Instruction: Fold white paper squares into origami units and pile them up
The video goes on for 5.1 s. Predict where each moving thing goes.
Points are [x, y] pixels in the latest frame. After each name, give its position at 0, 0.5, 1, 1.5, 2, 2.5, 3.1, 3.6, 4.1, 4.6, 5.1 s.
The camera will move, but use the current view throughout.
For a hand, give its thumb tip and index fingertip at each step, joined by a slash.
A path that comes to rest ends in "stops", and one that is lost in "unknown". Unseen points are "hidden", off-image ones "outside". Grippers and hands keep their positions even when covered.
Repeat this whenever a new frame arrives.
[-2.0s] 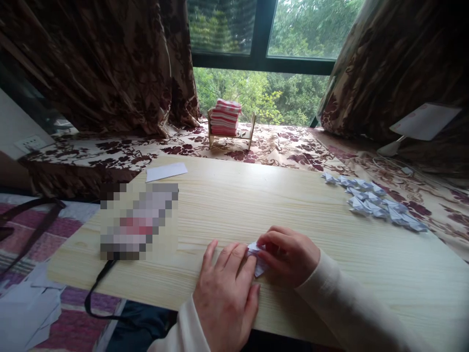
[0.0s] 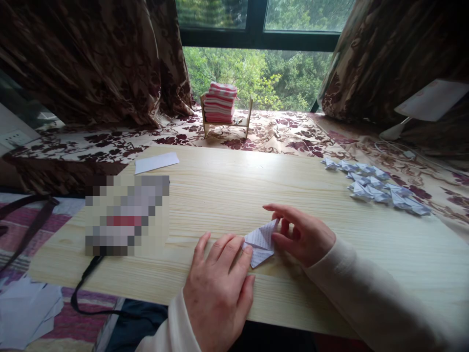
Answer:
white folded origami paper: [261, 242] [261, 241] [261, 221] [258, 226] [258, 221] stops
left hand: [250, 273]/[257, 250] [254, 271]/[265, 252] [247, 211]/[248, 218] [250, 216]/[254, 219] [258, 231]/[262, 225] [257, 234]/[260, 227] [257, 233]/[259, 228] [256, 233]/[258, 232] [257, 234]/[264, 225] [258, 236]/[266, 221] [258, 237]/[266, 221]
right hand: [274, 232]/[264, 214] [259, 219]/[258, 225] [265, 210]/[262, 203] [266, 222]/[275, 227] [267, 216]/[264, 218] [261, 211]/[261, 219] [266, 216]/[258, 217] [268, 221]/[262, 223] [277, 221]/[259, 222] [275, 219]/[258, 219] [265, 214]/[261, 220]

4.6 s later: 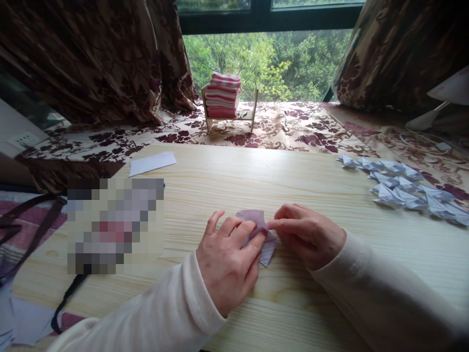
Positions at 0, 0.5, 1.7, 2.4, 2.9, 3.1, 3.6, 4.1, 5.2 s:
left hand: [261, 254]/[270, 234] [260, 255]/[270, 235] [259, 254]/[269, 238] [259, 255]/[268, 240] [258, 252]/[266, 238] [258, 253]/[266, 234] [259, 253]/[266, 234] [244, 247]/[249, 231] [245, 220]/[244, 229]
right hand: [282, 232]/[261, 232] [270, 226]/[264, 233] [276, 226]/[266, 229] [282, 231]/[259, 234] [283, 232]/[260, 237] [282, 234]/[264, 240] [284, 237]/[269, 245] [283, 236]/[264, 242] [285, 238]/[265, 241]

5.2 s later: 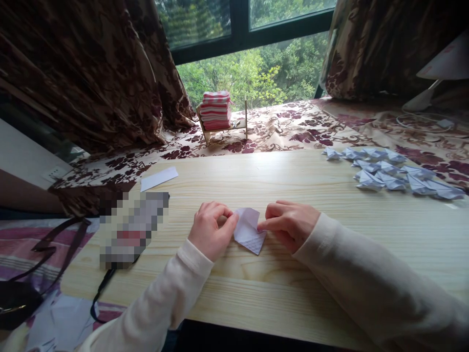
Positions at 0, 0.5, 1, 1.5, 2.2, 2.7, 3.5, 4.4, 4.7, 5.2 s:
left hand: [235, 216]/[235, 224] [236, 219]/[234, 227] [232, 235]/[236, 231] [244, 238]/[245, 231] [245, 244]/[248, 232] [244, 245]/[248, 233] [239, 245]/[245, 234] [236, 244]/[245, 234] [240, 241]/[245, 231] [241, 236]/[244, 222]

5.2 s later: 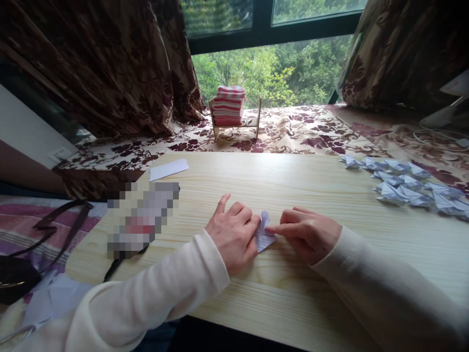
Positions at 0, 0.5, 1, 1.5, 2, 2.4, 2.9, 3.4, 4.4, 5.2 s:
left hand: [256, 238]/[258, 223] [270, 259]/[274, 237] [270, 254]/[274, 233] [269, 253]/[274, 231] [270, 253]/[274, 234] [269, 253]/[274, 234] [267, 261]/[271, 239] [248, 243]/[262, 230] [254, 240]/[259, 227] [237, 252]/[258, 237]
right hand: [289, 234]/[263, 234] [289, 234]/[264, 234] [287, 234]/[265, 235] [279, 232]/[265, 222] [279, 236]/[273, 234] [278, 235]/[274, 235] [280, 229]/[268, 229] [284, 231]/[269, 231] [264, 228]/[269, 235] [265, 228]/[270, 238]

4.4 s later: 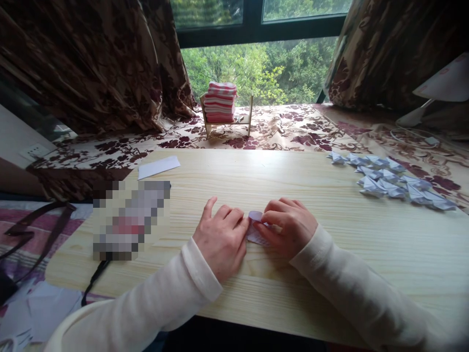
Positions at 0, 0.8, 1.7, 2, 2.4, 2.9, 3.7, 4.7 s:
white folded origami paper: [255, 229] [256, 229] [255, 229] [247, 225] [245, 223] stops
left hand: [247, 234]/[252, 222] [231, 247]/[251, 232] [243, 257]/[258, 242] [239, 252]/[250, 232] [239, 250]/[250, 229] [241, 249]/[252, 229] [242, 247]/[250, 224] [252, 245]/[252, 222]
right hand: [257, 223]/[261, 230] [258, 223]/[263, 233] [273, 228]/[256, 231] [271, 229]/[249, 227] [266, 228]/[245, 222] [265, 230]/[242, 223] [267, 232]/[244, 225] [274, 228]/[250, 226]

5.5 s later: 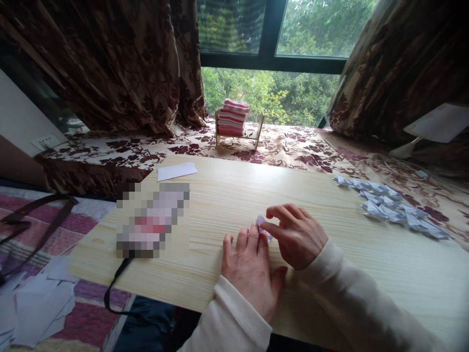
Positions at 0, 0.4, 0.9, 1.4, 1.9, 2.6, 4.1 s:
right hand: [273, 226]/[259, 225] [273, 232]/[259, 227] [272, 237]/[255, 225] [273, 232]/[255, 224] [268, 230]/[251, 227] [265, 232]/[250, 230] [272, 234]/[257, 234]

